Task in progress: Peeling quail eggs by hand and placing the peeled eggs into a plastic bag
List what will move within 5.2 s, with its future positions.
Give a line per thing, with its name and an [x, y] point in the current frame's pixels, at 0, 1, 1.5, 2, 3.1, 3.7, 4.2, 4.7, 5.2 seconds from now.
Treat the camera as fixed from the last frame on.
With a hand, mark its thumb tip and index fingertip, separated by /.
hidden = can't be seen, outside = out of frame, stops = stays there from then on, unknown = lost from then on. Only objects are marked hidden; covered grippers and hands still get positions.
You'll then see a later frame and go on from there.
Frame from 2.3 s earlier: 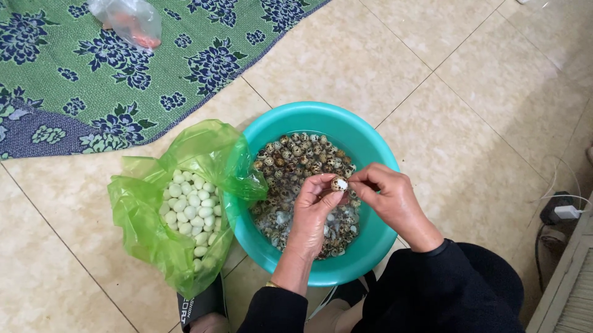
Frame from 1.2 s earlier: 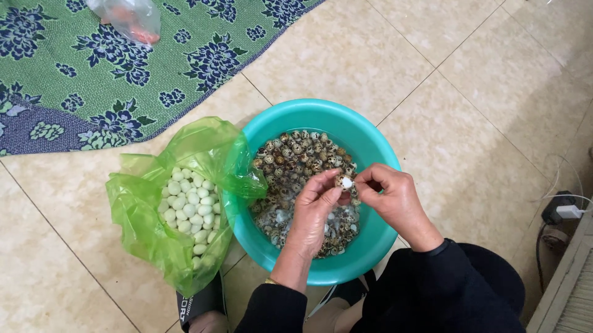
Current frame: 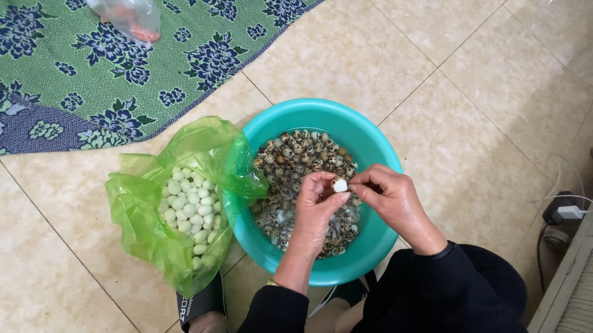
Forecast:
quail egg: [339, 185] [345, 187] [348, 186] [347, 188] [338, 187] [344, 190] [347, 192] [348, 195] [352, 188]
left hand: [347, 194]/[335, 177] [353, 197]/[345, 179] [350, 194]/[348, 171] [353, 199]/[345, 182] [343, 189]/[339, 176] [350, 200]/[345, 184] [352, 202]/[347, 187] [352, 201]/[348, 188] [355, 197]/[350, 178]
right hand: [353, 189]/[353, 187] [360, 187]/[358, 189] [368, 188]/[368, 188] [361, 192]/[360, 191] [366, 192]/[367, 193] [354, 195]/[354, 185] [360, 193]/[358, 192] [364, 197]/[358, 195] [371, 187]/[366, 183]

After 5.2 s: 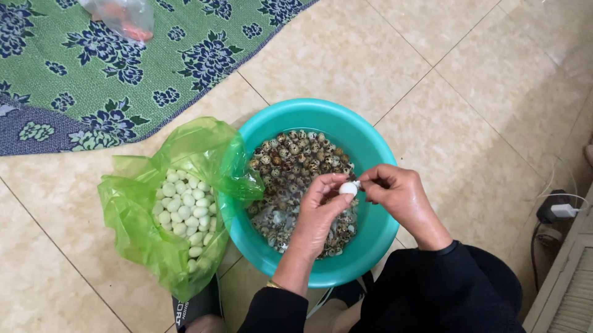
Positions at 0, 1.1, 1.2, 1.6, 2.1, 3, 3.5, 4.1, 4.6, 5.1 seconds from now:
left hand: [351, 197]/[346, 179] [349, 201]/[341, 179] [347, 199]/[340, 179] [346, 194]/[341, 177] [348, 199]/[342, 179] [347, 201]/[344, 184] [350, 202]/[349, 182] [349, 200]/[350, 192] [346, 203]/[337, 176] [338, 190]/[337, 192]
right hand: [367, 187]/[362, 184] [360, 195]/[358, 193] [360, 193]/[358, 192] [364, 190]/[363, 190] [357, 190]/[357, 189] [352, 195]/[354, 195] [363, 192]/[362, 194] [366, 197]/[362, 191] [358, 195]/[357, 194] [354, 196]/[354, 197]

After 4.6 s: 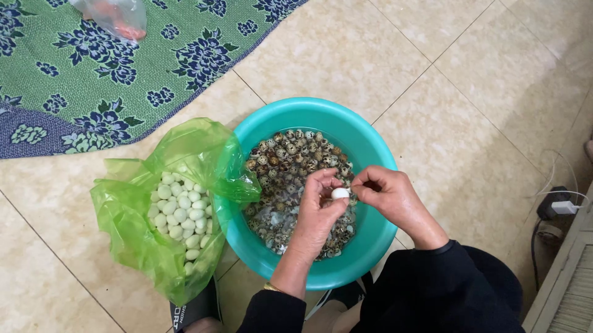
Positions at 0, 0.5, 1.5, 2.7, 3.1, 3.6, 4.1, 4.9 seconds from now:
left hand: [345, 201]/[336, 173] [337, 187]/[337, 189] [343, 198]/[340, 179] [345, 197]/[330, 167] [346, 199]/[322, 164] [346, 201]/[325, 162] [348, 203]/[323, 162] [336, 191]/[319, 163]
right hand: [358, 192]/[356, 191] [354, 193]/[353, 194] [356, 195]/[354, 184] [370, 183]/[372, 181] [362, 197]/[360, 184] [353, 194]/[353, 193] [360, 192]/[357, 194] [369, 183]/[367, 185]

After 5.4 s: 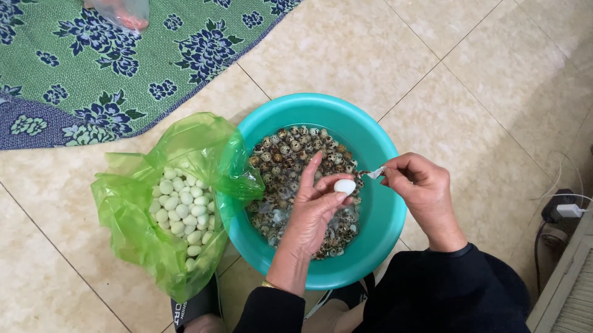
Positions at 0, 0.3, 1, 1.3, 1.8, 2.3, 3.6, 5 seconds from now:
quail egg: [345, 187] [333, 183] [243, 175] hidden hidden hidden hidden hidden
quail egg: hidden hidden hidden hidden hidden [310, 187] [352, 207] [327, 193]
left hand: [343, 194]/[320, 152] [336, 194]/[305, 147] [251, 182]/[196, 160] [201, 210]/[162, 178] [304, 231]/[300, 218] [312, 201]/[308, 182] [365, 223]/[350, 200] [327, 199]/[328, 194]
right hand: [388, 174]/[386, 173] [344, 206]/[354, 211] [344, 203]/[350, 202] [334, 198]/[337, 203] [326, 186]/[330, 180] [312, 190]/[319, 193] [360, 204]/[361, 200] [336, 192]/[332, 191]

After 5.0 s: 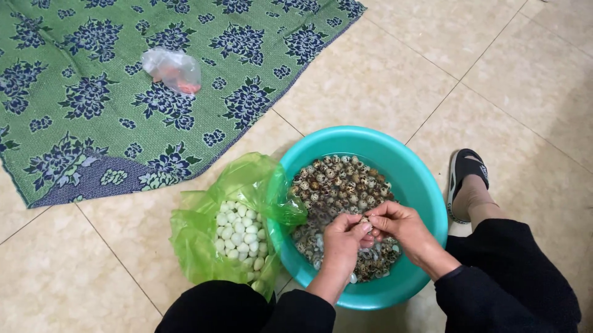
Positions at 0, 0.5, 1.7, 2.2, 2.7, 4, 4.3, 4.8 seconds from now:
right hand: [374, 219]/[370, 218] [376, 211]/[375, 214] [379, 218]/[375, 217] [379, 225]/[377, 222] [379, 229]/[379, 226] [385, 224]/[383, 221] [382, 223]/[382, 224] [383, 227]/[383, 227]

